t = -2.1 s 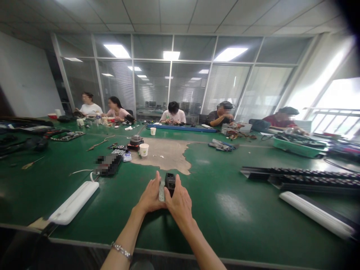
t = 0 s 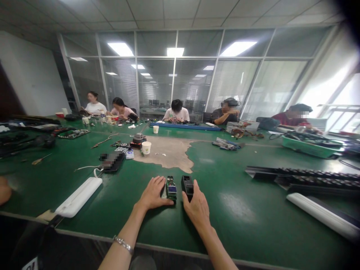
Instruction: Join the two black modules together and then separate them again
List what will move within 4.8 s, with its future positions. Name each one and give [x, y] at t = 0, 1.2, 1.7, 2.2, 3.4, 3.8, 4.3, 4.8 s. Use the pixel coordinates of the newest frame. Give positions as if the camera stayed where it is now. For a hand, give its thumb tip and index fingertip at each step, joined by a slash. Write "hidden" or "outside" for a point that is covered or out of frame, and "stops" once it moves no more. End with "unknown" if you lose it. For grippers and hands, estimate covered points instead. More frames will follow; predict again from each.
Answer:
black plastic device casing: [188, 186] [173, 181] [169, 186] [169, 185] [189, 188] [189, 189] [182, 181] [170, 182]
left hand: [173, 206]/[167, 179] [171, 206]/[160, 171] [167, 201]/[159, 170] [166, 199]/[160, 171] [172, 205]/[164, 172] [172, 205]/[164, 173] [171, 206]/[162, 172] [169, 203]/[160, 171]
right hand: [186, 192]/[195, 180] [172, 185]/[182, 172] [167, 193]/[177, 178] [167, 191]/[177, 178] [186, 194]/[197, 182] [186, 195]/[198, 182] [181, 186]/[192, 175] [169, 185]/[178, 173]

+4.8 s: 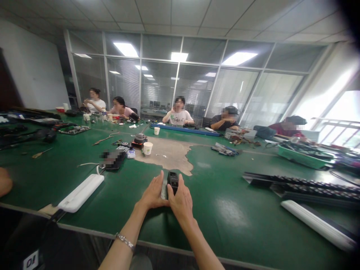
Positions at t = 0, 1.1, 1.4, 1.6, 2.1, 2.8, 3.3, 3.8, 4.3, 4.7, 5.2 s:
black plastic device casing: [173, 182] [176, 181] [190, 186] [190, 188] [190, 189] [186, 182] [174, 183] [172, 186] [183, 177] [191, 188] [190, 188]
left hand: [170, 204]/[163, 172] [171, 204]/[164, 172] [173, 205]/[164, 172] [174, 205]/[165, 172] [174, 203]/[166, 172] [173, 205]/[165, 172] [170, 202]/[164, 172] [166, 196]/[163, 172] [172, 207]/[164, 172] stops
right hand: [172, 186]/[181, 175] [174, 186]/[186, 175] [188, 190]/[200, 180] [188, 192]/[200, 183] [188, 194]/[199, 185] [185, 185]/[194, 175] [173, 186]/[182, 175] [169, 191]/[180, 179] [181, 182]/[192, 172] [190, 193]/[200, 184] [187, 194]/[199, 184]

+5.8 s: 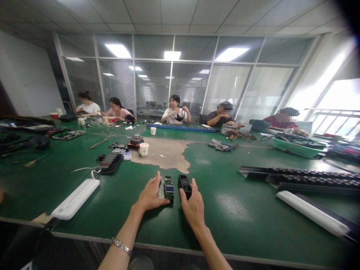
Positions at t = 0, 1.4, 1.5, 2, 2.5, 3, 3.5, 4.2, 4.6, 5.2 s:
black plastic device casing: [185, 186] [168, 186] [168, 186] [174, 179] [185, 187] [185, 188] [182, 182] [170, 182] [170, 187] [182, 179]
left hand: [169, 203]/[160, 172] [163, 199]/[158, 171] [164, 199]/[159, 171] [168, 206]/[159, 172] [169, 206]/[159, 172] [169, 204]/[160, 172] [169, 206]/[159, 171] [167, 203]/[158, 171] [163, 199]/[158, 171] [169, 206]/[160, 171]
right hand: [183, 189]/[193, 179] [165, 191]/[177, 179] [166, 191]/[176, 179] [172, 184]/[184, 173] [184, 191]/[195, 181] [182, 193]/[195, 182] [180, 186]/[192, 177] [168, 187]/[178, 175] [165, 193]/[178, 179] [179, 183]/[191, 174]

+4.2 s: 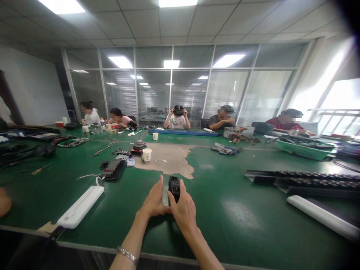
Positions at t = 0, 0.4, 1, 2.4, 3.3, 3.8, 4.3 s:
black plastic device casing: [174, 187] [175, 193] [187, 185] [191, 191] [173, 192] [176, 186] [191, 191]
right hand: [173, 192]/[183, 180] [170, 199]/[183, 184] [184, 189]/[195, 179] [189, 195]/[199, 185] [172, 199]/[182, 184] [174, 190]/[185, 177] [190, 196]/[200, 185]

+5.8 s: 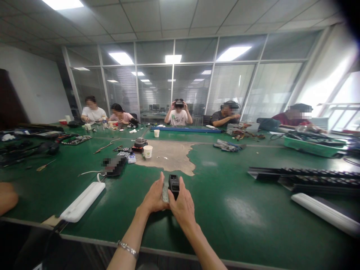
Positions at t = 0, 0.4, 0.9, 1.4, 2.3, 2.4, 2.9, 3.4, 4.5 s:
black plastic device casing: [174, 185] [173, 189] [175, 183] [193, 189] [175, 182] [174, 184] [173, 189] [174, 185] [191, 190]
left hand: [171, 204]/[162, 173] [168, 203]/[163, 174] [173, 208]/[163, 173] [175, 212]/[163, 173] [173, 210]/[161, 174] [172, 209]/[161, 174] [169, 204]/[162, 174] [173, 209]/[162, 174] [174, 209]/[163, 174]
right hand: [173, 191]/[182, 178] [170, 196]/[181, 181] [174, 189]/[184, 175] [191, 193]/[202, 183] [174, 187]/[184, 173] [173, 188]/[182, 174] [172, 195]/[182, 181] [172, 189]/[182, 177] [189, 195]/[200, 184]

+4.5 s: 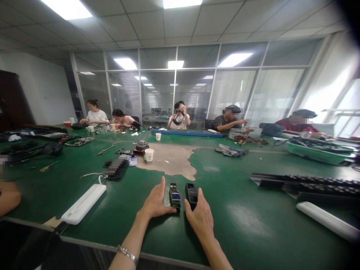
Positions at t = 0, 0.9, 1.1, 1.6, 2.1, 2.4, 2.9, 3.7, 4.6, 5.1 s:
black plastic device casing: [192, 195] [184, 186] [176, 187] [173, 193] [173, 190] [187, 187] [192, 195] [191, 192] [174, 193] [177, 187]
left hand: [175, 214]/[164, 178] [174, 214]/[164, 177] [173, 213]/[162, 177] [170, 208]/[163, 177] [172, 211]/[163, 177] [175, 217]/[164, 178] [176, 215]/[164, 177] [175, 214]/[164, 177] [168, 205]/[164, 178] [173, 211]/[163, 177]
right hand: [190, 200]/[201, 189] [183, 191]/[193, 180] [174, 190]/[184, 178] [171, 198]/[181, 185] [172, 194]/[184, 181] [184, 190]/[197, 179] [191, 198]/[202, 187] [189, 195]/[200, 185] [172, 200]/[182, 186] [176, 192]/[187, 180]

